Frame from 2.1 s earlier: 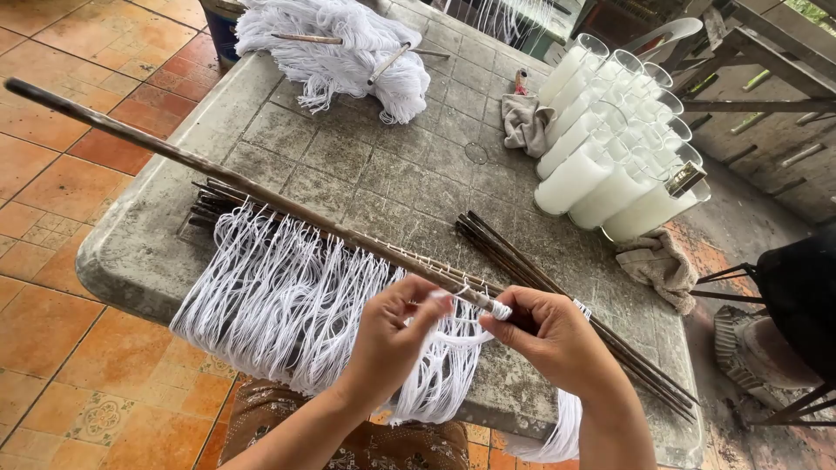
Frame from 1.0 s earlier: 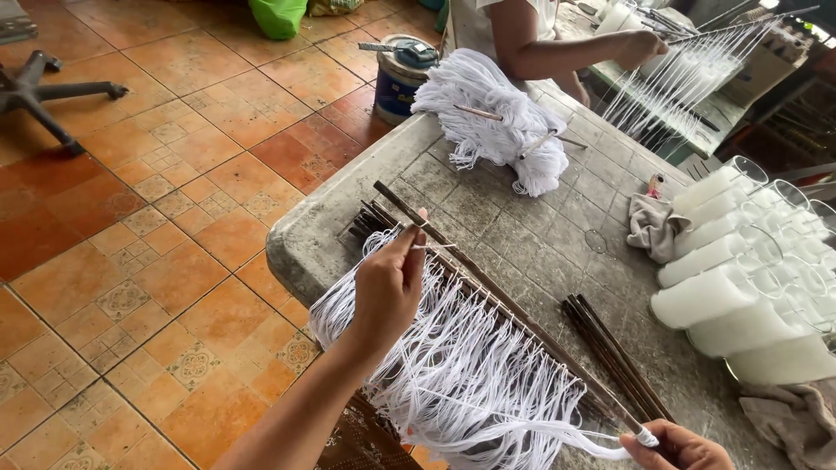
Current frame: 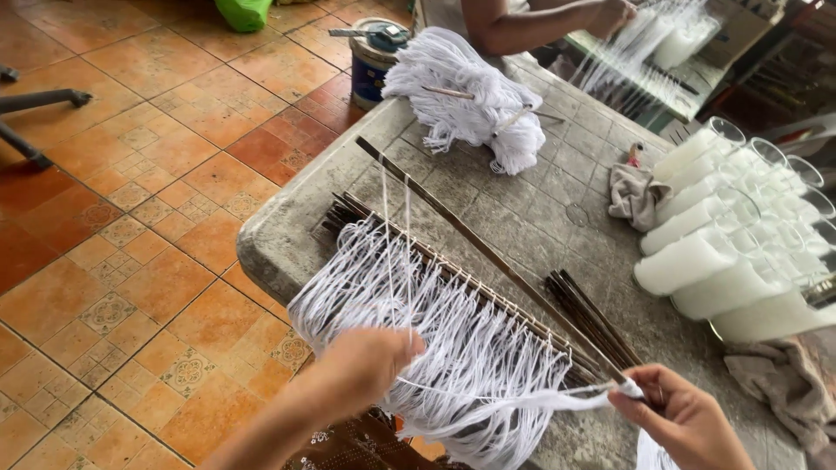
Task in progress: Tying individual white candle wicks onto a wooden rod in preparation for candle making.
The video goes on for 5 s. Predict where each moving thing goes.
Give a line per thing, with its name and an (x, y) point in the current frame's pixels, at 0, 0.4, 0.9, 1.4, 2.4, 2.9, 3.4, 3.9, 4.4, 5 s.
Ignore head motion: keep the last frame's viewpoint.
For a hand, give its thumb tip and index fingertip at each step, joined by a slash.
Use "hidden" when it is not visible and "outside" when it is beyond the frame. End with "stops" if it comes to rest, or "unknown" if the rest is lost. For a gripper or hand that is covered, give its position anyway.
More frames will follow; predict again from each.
wooden rod: (502, 266) (464, 226) (428, 247) (428, 235) (452, 272) (459, 279) (434, 236) (448, 250) (435, 246) (432, 243)
bunch of white wicks: (536, 402) (540, 407) (548, 410) (550, 402) (489, 397) (485, 396) (521, 386) (499, 389) (488, 389) (498, 394)
left hand: (413, 347)/(422, 358) outside (541, 363)/(542, 370) (548, 379)/(546, 386) (376, 242)/(394, 245) (342, 233)/(338, 228) (540, 388)/(543, 347) (456, 285)/(470, 291) (414, 278)/(408, 261) (470, 306)/(479, 308)
right hand: (616, 406)/(610, 392) (590, 378)/(585, 378) (573, 386)/(583, 397) (569, 381)/(578, 392) (571, 392)/(565, 390) (576, 395)/(572, 392) (564, 381)/(562, 373) (570, 386)/(569, 388) (559, 385)/(553, 381) (557, 382)/(562, 384)

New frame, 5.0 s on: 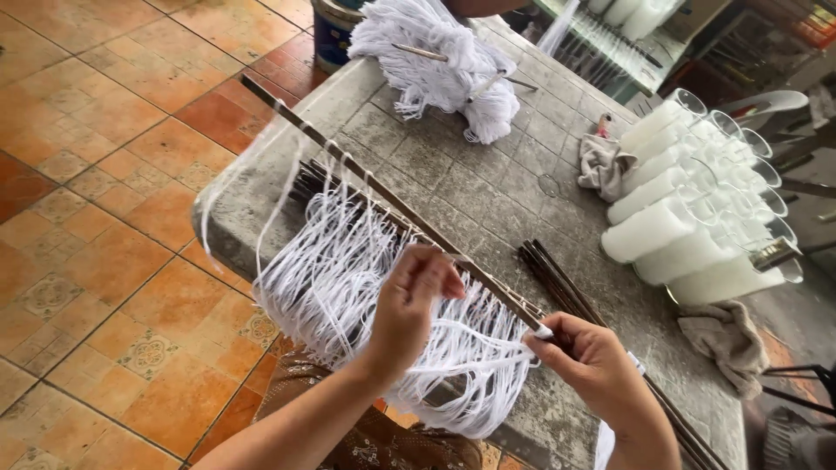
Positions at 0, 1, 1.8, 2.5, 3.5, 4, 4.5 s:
wooden rod: (401, 209) (391, 198) (393, 209) (420, 213) (438, 215) (393, 193) (375, 196)
bunch of white wicks: (470, 359) (494, 356) (471, 363) (454, 360) (428, 351) (462, 343) (403, 285)
left hand: (442, 273)/(451, 274) (507, 344)/(517, 340) (464, 322)/(474, 307) (422, 272)/(425, 272) (305, 318)/(317, 335) (452, 361)/(446, 349) (488, 316)/(493, 319)
right hand: (527, 345)/(532, 347) (521, 343)/(522, 347) (518, 347)/(526, 356) (537, 347)/(536, 351) (559, 346)/(560, 342) (529, 340)/(528, 329) (517, 343)/(521, 344)

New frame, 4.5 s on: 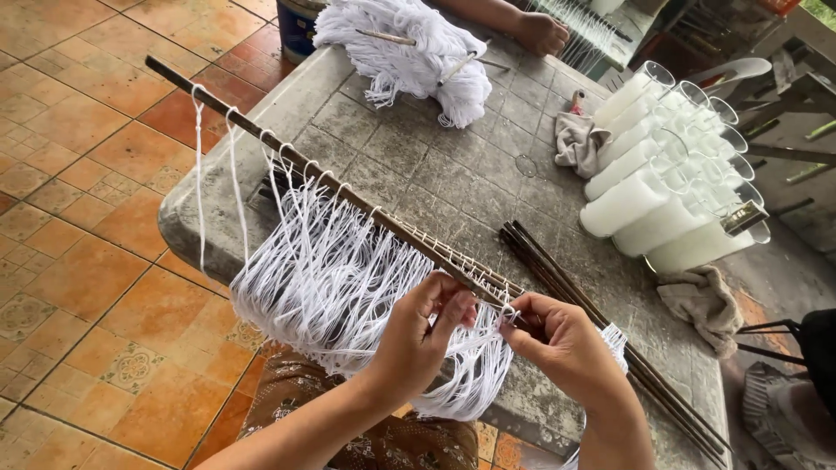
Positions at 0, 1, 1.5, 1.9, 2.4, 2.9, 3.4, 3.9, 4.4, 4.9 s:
wooden rod: (344, 192) (373, 206) (362, 199) (372, 216) (381, 168) (357, 150) (356, 182) (364, 199) (338, 221) (372, 203)
bunch of white wicks: (379, 281) (369, 273) (350, 267) (351, 277) (358, 249) (347, 228) (348, 251) (348, 261) (344, 270) (353, 269)
left hand: (466, 306)/(471, 308) (415, 288)/(398, 239) (478, 327)/(482, 299) (409, 265)/(424, 275) (288, 433)/(268, 431) (506, 333)/(504, 334) (466, 312)/(472, 313) (473, 312)/(465, 290) (488, 342)/(454, 269) (443, 307)/(429, 261)
right hand: (497, 330)/(502, 331) (503, 337)/(501, 345) (498, 333)/(500, 333) (504, 340)/(506, 340) (522, 316)/(520, 297) (514, 326)/(515, 308) (502, 328)/(509, 327) (498, 330)/(506, 330) (490, 341)/(493, 335) (509, 334)/(516, 331)

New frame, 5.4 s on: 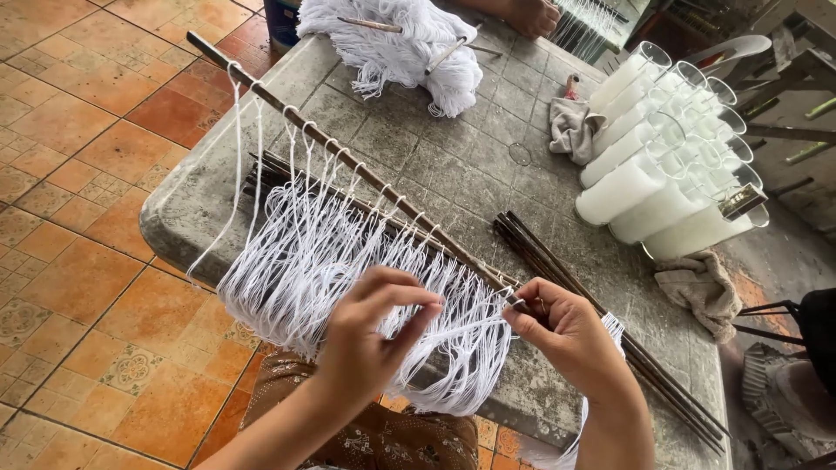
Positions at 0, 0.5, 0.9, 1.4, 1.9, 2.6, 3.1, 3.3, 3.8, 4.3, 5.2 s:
wooden rod: (363, 172) (345, 180) (335, 177) (333, 168) (326, 172) (328, 186) (325, 197) (325, 189) (313, 185) (317, 193) (282, 167)
bunch of white wicks: (346, 242) (333, 251) (325, 248) (324, 240) (320, 246) (312, 256) (300, 264) (300, 257) (303, 260) (306, 264) (297, 255)
left hand: (435, 316)/(432, 304) (475, 315)/(478, 337) (461, 319)/(461, 313) (477, 357)/(468, 346) (467, 324)/(471, 312) (448, 309)/(448, 326) (393, 270)/(399, 289) (395, 272)/(386, 262) (434, 306)/(441, 300) (459, 319)/(468, 330) (485, 406)/(459, 412)
right hand: (504, 318)/(509, 315) (490, 324)/(481, 320) (482, 318)/(483, 310) (474, 317)/(474, 293) (475, 321)/(476, 317) (469, 322)/(486, 330) (474, 331)/(494, 339) (473, 334)/(473, 309) (471, 328)/(468, 323) (481, 325)/(481, 311) (499, 298)/(486, 284)

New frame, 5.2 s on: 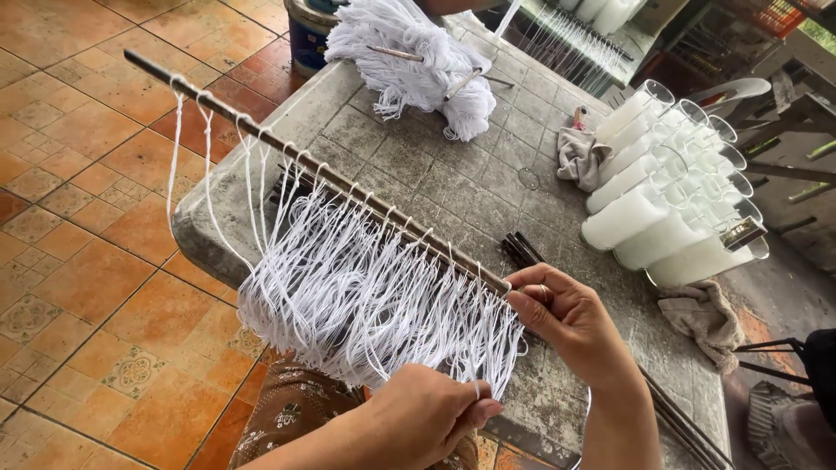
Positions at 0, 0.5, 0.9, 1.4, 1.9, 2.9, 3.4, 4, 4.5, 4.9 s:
wooden rod: (327, 175) (400, 140) (425, 211) (393, 324) (408, 226) (402, 229) (412, 231) stops
bunch of white wicks: (333, 255) (379, 222) (390, 304) (460, 406) (390, 296) (398, 292) (388, 294) stops
wooden rod: hidden hidden hidden hidden hidden hidden (608, 325) (583, 263) (458, 144) (397, 156)
bunch of white wicks: hidden hidden hidden hidden hidden hidden (605, 402) (608, 366) (545, 364) (558, 325)
left hand: (497, 405)/(471, 411) outside/(357, 466) (329, 228)/(327, 210) (415, 322)/(478, 344) (421, 223)/(418, 215) (441, 236)/(437, 217) (618, 383)/(635, 369) (616, 262)/(625, 252) (489, 438)/(503, 433) (561, 342)/(560, 309)
right hand: (513, 305)/(501, 292) (645, 315)/(628, 301) (687, 381)/(673, 369) (719, 467)/(697, 441) (530, 298)/(531, 292) (550, 286)/(563, 266) (649, 377)/(653, 373) (755, 450)/(730, 418) (594, 316)/(590, 305) (560, 321)/(554, 320)

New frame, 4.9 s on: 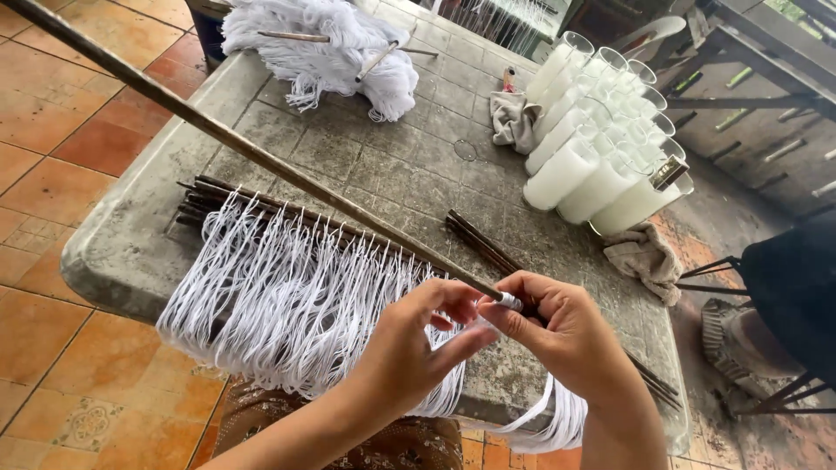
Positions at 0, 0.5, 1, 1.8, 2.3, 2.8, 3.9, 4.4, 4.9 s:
wooden rod: (274, 166) (276, 178) (274, 202) (383, 236) (400, 248) (378, 236) (304, 195) stops
bunch of white wicks: (483, 320) (452, 330) (461, 335) (432, 361) (439, 362) (438, 373) (468, 341) (448, 333) (440, 327)
left hand: (487, 338)/(483, 303) (404, 269)/(422, 282) (458, 322)/(461, 326) (267, 227)/(266, 205) (271, 225)/(265, 221) (237, 226)/(244, 196) (456, 320)/(465, 321) (418, 312)/(431, 282) (404, 291)/(413, 286)
right hand: (483, 316)/(480, 314) (487, 317)/(493, 317) (477, 321)/(487, 330) (523, 330)/(520, 335) (529, 334)/(535, 334) unknown

